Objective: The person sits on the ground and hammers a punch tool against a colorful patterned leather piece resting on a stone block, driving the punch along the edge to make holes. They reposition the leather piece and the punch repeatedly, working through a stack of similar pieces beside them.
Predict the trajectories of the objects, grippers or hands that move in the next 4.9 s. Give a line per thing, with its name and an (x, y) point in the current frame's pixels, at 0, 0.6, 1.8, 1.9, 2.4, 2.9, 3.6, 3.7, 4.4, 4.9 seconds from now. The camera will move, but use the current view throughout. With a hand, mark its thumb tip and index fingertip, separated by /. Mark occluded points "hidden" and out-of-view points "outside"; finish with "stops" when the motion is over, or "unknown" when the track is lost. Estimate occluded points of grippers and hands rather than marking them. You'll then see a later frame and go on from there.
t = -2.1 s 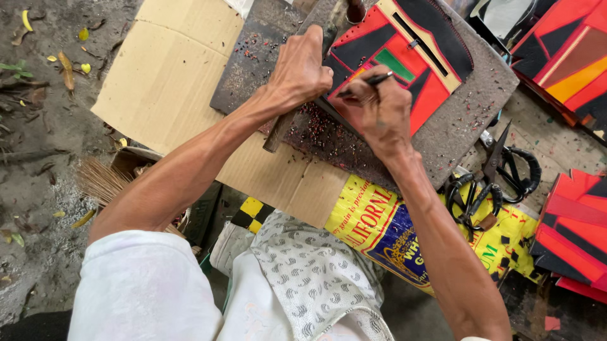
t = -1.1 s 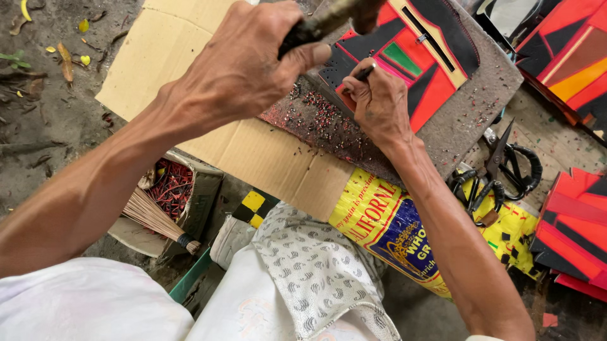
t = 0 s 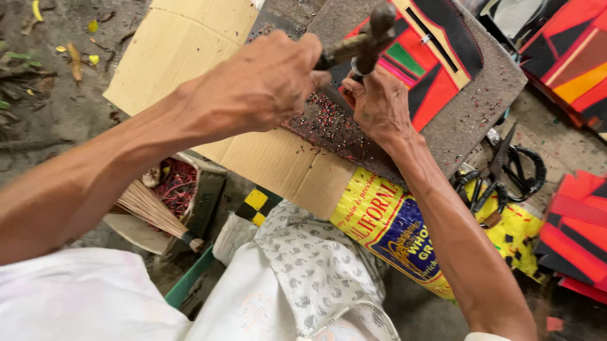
ball-peen hammer: (345, 50) (326, 84) (363, 44) (363, 20) (328, 10) (325, 90) (330, 58) (328, 48) (364, 60) (350, 22)
metal hole punch: (355, 78) (387, 81) (363, 85) (363, 84) (360, 82) (385, 80) (378, 91) (378, 91) (368, 90) (364, 90)
left hand: (327, 79)/(299, 75) (312, 105)/(293, 96) (348, 72)/(319, 57) (355, 59)/(335, 38) (356, 36)/(348, 41) (307, 108)/(285, 105) (318, 80)/(288, 82) (316, 73)/(283, 74) (344, 88)/(317, 74) (355, 49)/(331, 47)
right hand: (345, 83)/(351, 85) (378, 72)/(376, 78) (351, 86)/(359, 88) (350, 86)/(358, 88) (348, 84)/(359, 88) (377, 70)/(378, 79) (366, 89)/(370, 93) (366, 91)/(372, 94) (354, 91)/(362, 95) (352, 92)/(363, 94)

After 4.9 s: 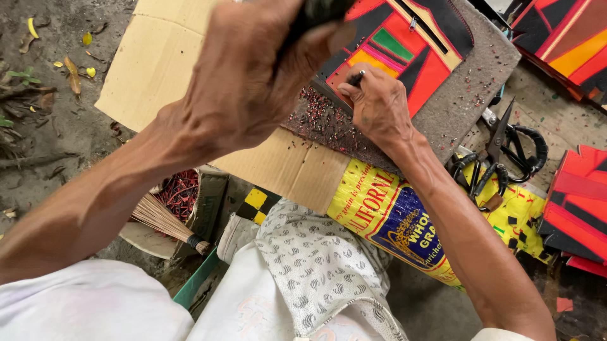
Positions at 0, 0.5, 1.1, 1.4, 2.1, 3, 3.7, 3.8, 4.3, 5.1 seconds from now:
ball-peen hammer: (324, 9) (312, 73) (320, 87) (324, 85) (327, 55) (365, 22) (323, 84) (324, 87) (323, 83) (368, 45)
metal hole punch: (355, 80) (371, 75) (387, 64) (384, 90) (373, 86) (362, 84) (379, 79) (385, 73) (383, 84) (371, 81)
left hand: (332, 37)/(308, 37) (294, 99)/(274, 89) (298, 108)/(282, 99) (302, 104)/(286, 97) (309, 83)/(282, 72) (351, 54)/(338, 33) (303, 102)/(283, 97) (303, 105)/(285, 99) (306, 104)/(285, 97) (348, 74)/(325, 61)
right hand: (342, 83)/(354, 84) (356, 73)/(357, 78) (387, 52)/(382, 61) (374, 84)/(375, 89) (360, 85)/(367, 88) (348, 86)/(361, 89) (366, 74)/(373, 82) (376, 68)/(379, 78) (370, 82)/(375, 86) (358, 82)/(366, 91)

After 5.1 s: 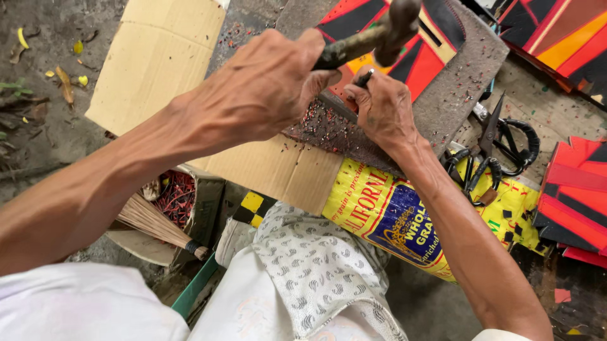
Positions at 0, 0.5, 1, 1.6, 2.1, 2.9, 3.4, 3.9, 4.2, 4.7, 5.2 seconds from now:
ball-peen hammer: (356, 45) (337, 66) (360, 42) (316, 92) (313, 93) (301, 105) (353, 70) (363, 49) (343, 17) (322, 97) (315, 84)
metal hole punch: (362, 80) (361, 85) (361, 79) (385, 83) (375, 90) (371, 89) (365, 91) (363, 92) (361, 92) (395, 87) (436, 95)
left hand: (337, 74)/(314, 62) (319, 92)/(298, 89) (334, 78)/(308, 57) (301, 114)/(278, 110) (299, 115)/(277, 110) (297, 123)/(281, 120) (347, 88)/(318, 78) (341, 74)/(320, 67) (366, 44)/(348, 50) (308, 115)/(292, 108) (302, 105)/(283, 94)
right hand: (349, 81)/(357, 91) (349, 88)/(354, 94) (347, 84)/(357, 89) (371, 82)/(373, 86) (364, 87)/(367, 93) (357, 91)/(362, 99) (352, 93)/(358, 95) (351, 93)/(358, 101) (348, 95)/(359, 98) (398, 79)/(395, 92) (431, 85)/(426, 92)

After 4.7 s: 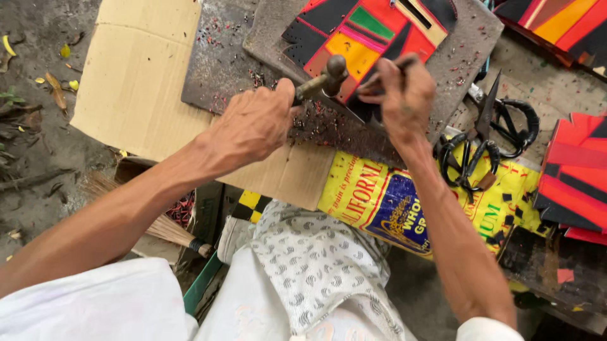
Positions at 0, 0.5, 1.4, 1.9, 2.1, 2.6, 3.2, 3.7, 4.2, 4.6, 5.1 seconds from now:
ball-peen hammer: (311, 88) (303, 75) (354, 55) (355, 56) (355, 56) (350, 54) (355, 51) (358, 51) (357, 53) (357, 53) (330, 14)
metal hole punch: (387, 73) (430, 78) (421, 88) (423, 91) (427, 83) (405, 73) (429, 73) (386, 81) (379, 84) (376, 88) (370, 83)
patchwork leather piece with zipper and green patch: (371, 26) (371, 26) (361, 14) (361, 14) (362, 12) (364, 11) (364, 12) stops
left hand: (298, 108)/(281, 101) (291, 98)/(270, 88) (330, 93)/(325, 68) (330, 90)/(327, 67) (326, 86)/(326, 65) (332, 99)/(324, 73) (333, 91)/(328, 68) (337, 91)/(339, 61) (337, 91)/(336, 63) (336, 89)/(335, 64) (323, 47)/(311, 25)
right hand: (389, 64)/(387, 78) (424, 68)/(420, 75) (403, 79)/(400, 73) (410, 81)/(409, 71) (418, 76)/(413, 67) (377, 81)/(407, 66) (405, 70)/(411, 73) (375, 78)/(378, 80) (367, 82)/(367, 88) (362, 85)/(368, 91) (357, 83)/(364, 88)

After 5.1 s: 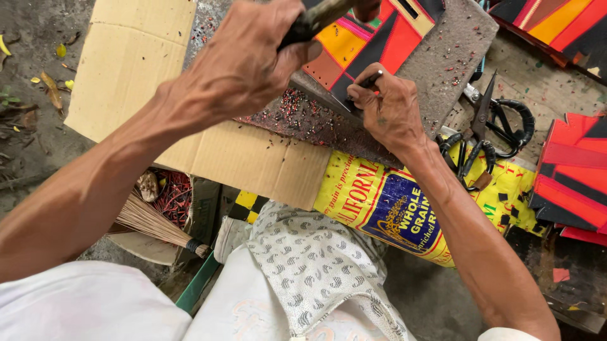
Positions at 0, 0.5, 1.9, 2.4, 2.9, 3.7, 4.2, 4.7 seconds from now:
ball-peen hammer: (324, 13) (359, 50) (309, 72) (305, 68) (296, 13) (344, 46) (356, 51) (362, 4)
metal hole punch: (366, 83) (361, 84) (370, 74) (361, 78) (360, 74) (361, 79) (357, 81) (355, 75)
left hand: (318, 47)/(306, 24) (345, 76)/(318, 63) (297, 95)/(273, 93) (298, 86)/(273, 87) (288, 49)/(264, 43) (328, 72)/(309, 68) (336, 71)/(305, 59) (355, 30)/(363, 3)
right hand: (354, 83)/(360, 88) (347, 86)/(355, 87) (356, 72)/(358, 79) (349, 77)/(354, 85) (347, 75)/(354, 83) (346, 78)/(356, 85) (340, 82)/(351, 83) (341, 79)/(350, 82)

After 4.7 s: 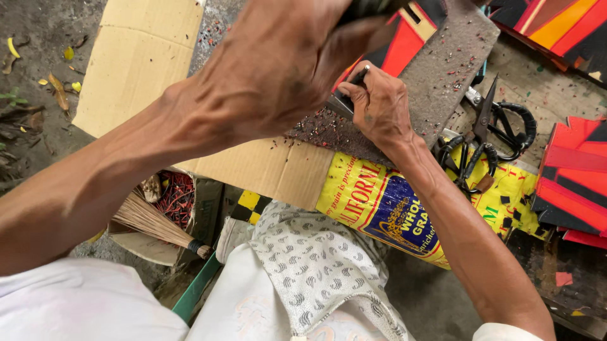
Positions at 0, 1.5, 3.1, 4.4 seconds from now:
ball-peen hammer: (365, 8) (307, 67) hidden (267, 60)
metal hole punch: (358, 78) (358, 77) (352, 73) (472, 16)
patchwork leather piece with zipper and green patch: (398, 36) (398, 36) (398, 36) (359, 30)
left hand: (358, 33)/(366, 6) (295, 88)/(270, 85) unknown
right hand: (343, 82)/(353, 85) (343, 76)/(354, 81) (339, 76)/(349, 78) (453, 14)/(464, 48)

